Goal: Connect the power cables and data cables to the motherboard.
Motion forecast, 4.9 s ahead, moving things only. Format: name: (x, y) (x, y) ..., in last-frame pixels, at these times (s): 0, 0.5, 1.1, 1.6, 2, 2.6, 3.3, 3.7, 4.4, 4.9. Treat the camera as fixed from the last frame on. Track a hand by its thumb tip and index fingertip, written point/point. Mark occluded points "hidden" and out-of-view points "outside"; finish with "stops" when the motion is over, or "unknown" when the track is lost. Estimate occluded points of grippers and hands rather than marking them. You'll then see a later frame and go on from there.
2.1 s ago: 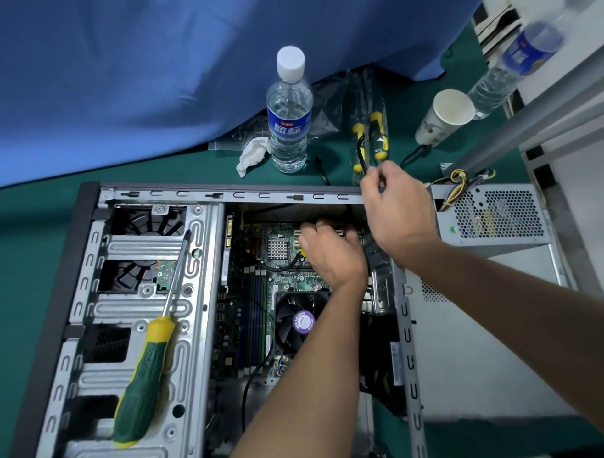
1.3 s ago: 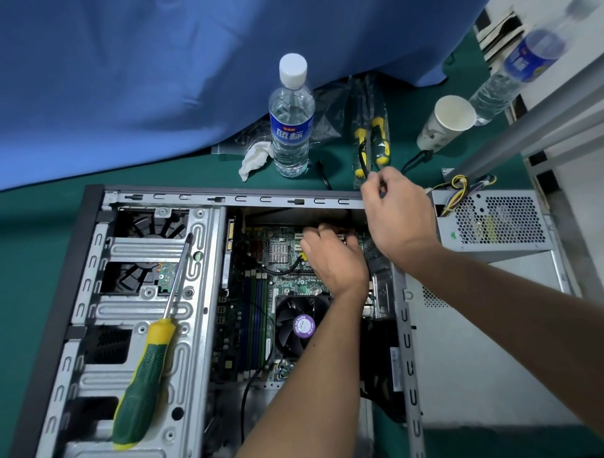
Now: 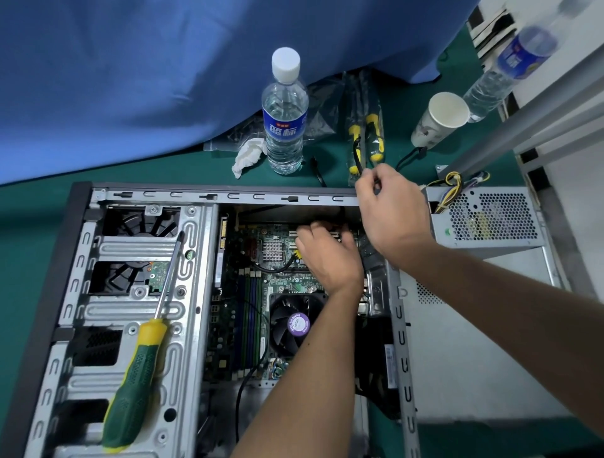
black cable with orange connector: (314, 219) (315, 220) (316, 219) (315, 219) (315, 220) (315, 219) (314, 219) (315, 219) (292, 217) (292, 217)
left hand: (339, 229)/(321, 229) (341, 232)/(323, 229) (342, 233)/(326, 230) (340, 232)/(325, 231) (337, 236)/(325, 231) (344, 228)/(324, 228) (341, 232)/(325, 230) (343, 230)/(327, 230) (323, 247)/(339, 253) (172, 172)/(162, 198)
right hand: (369, 168)/(369, 193) (368, 168)/(370, 194) (369, 168)/(371, 193) (369, 169)/(371, 195) (369, 169)/(372, 195) (368, 169)/(370, 195) (367, 169)/(370, 194) (368, 169)/(371, 194) (369, 171)/(368, 194) (333, 226)/(332, 228)

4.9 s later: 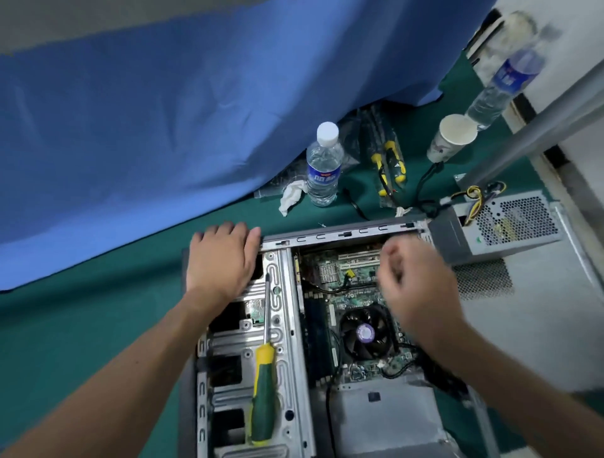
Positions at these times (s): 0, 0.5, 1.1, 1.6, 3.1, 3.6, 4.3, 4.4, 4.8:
black cable with orange connector: (344, 246) (363, 243) stops
right hand: (386, 253)/(385, 254) (375, 245)/(381, 253) (378, 245)/(381, 249) (379, 245)/(382, 248) (379, 243)/(380, 250) (371, 251)/(385, 252) (380, 243)/(381, 249) stops

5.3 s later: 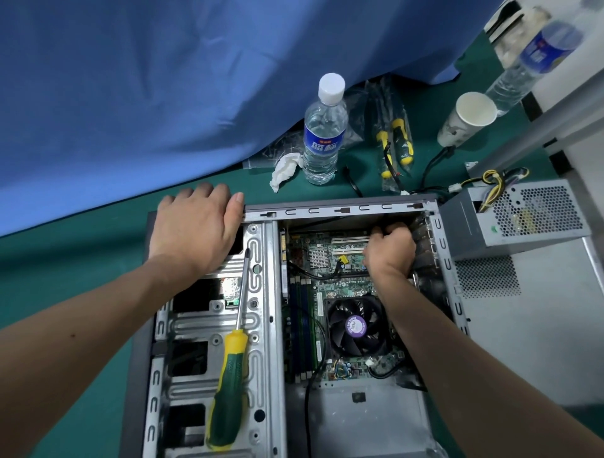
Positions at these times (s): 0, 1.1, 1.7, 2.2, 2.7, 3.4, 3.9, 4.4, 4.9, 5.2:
black cable with yellow connector: (321, 278) (321, 278) (333, 264) (314, 254) (317, 242) (287, 230) (292, 246) (298, 253) (305, 246) (290, 247)
left hand: (237, 194)/(219, 211) (237, 197)/(221, 210) (355, 288)/(348, 282) (335, 278)/(311, 257) (334, 253)/(334, 251) (307, 247)/(309, 238) (306, 245)/(305, 249) (323, 254)/(305, 253) (325, 248)/(318, 248) (306, 245)/(300, 251)
right hand: (377, 227)/(377, 233) (350, 270)/(358, 255) (399, 183)/(399, 203) (402, 180)/(396, 196) (401, 182)/(396, 197) (403, 182)/(400, 199) stops

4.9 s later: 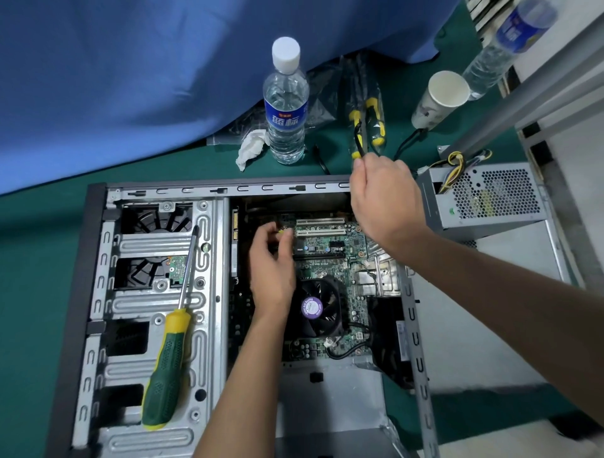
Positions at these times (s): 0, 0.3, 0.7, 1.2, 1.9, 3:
black cable with yellow connector: (274, 227) (259, 228) (253, 222) stops
left hand: (286, 228)/(281, 227) (267, 224)/(263, 230) (260, 219)/(251, 220) (262, 213)/(248, 219) (263, 221)/(268, 226) (261, 215)/(255, 225)

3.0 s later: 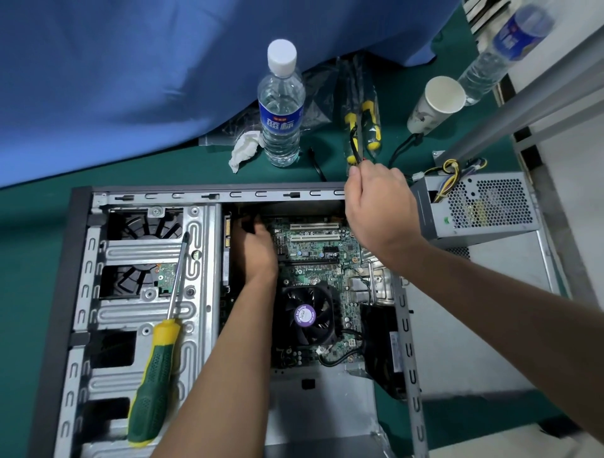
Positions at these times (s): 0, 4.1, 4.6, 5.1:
left hand: (253, 218)/(248, 228) (258, 227)/(249, 235) (255, 218)/(251, 219) (281, 246)/(274, 231)

